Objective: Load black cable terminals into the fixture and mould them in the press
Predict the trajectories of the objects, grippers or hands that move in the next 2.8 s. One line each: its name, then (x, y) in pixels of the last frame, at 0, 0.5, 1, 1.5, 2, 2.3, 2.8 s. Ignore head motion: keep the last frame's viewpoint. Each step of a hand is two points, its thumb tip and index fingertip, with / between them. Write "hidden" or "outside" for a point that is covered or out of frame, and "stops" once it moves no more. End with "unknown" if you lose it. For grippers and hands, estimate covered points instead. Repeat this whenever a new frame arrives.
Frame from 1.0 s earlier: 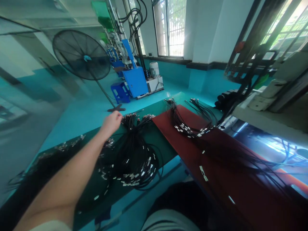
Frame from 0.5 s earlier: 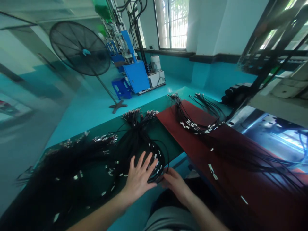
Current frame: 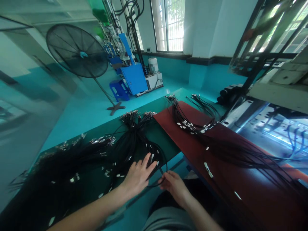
bundle of black cables with white labels: (135, 145) (136, 137) (137, 139) (134, 145) stops
single black cable: (165, 175) (166, 175) (172, 160) (158, 148) (132, 127) (127, 126) hidden
left hand: (143, 176)/(155, 161) (139, 155)/(150, 144) (155, 156)/(157, 145) unknown
right hand: (164, 172)/(163, 177) (167, 169)/(166, 175) (173, 156)/(173, 157) (176, 164)/(177, 161) (159, 170)/(156, 162) (149, 168)/(140, 160) (142, 158)/(146, 144)

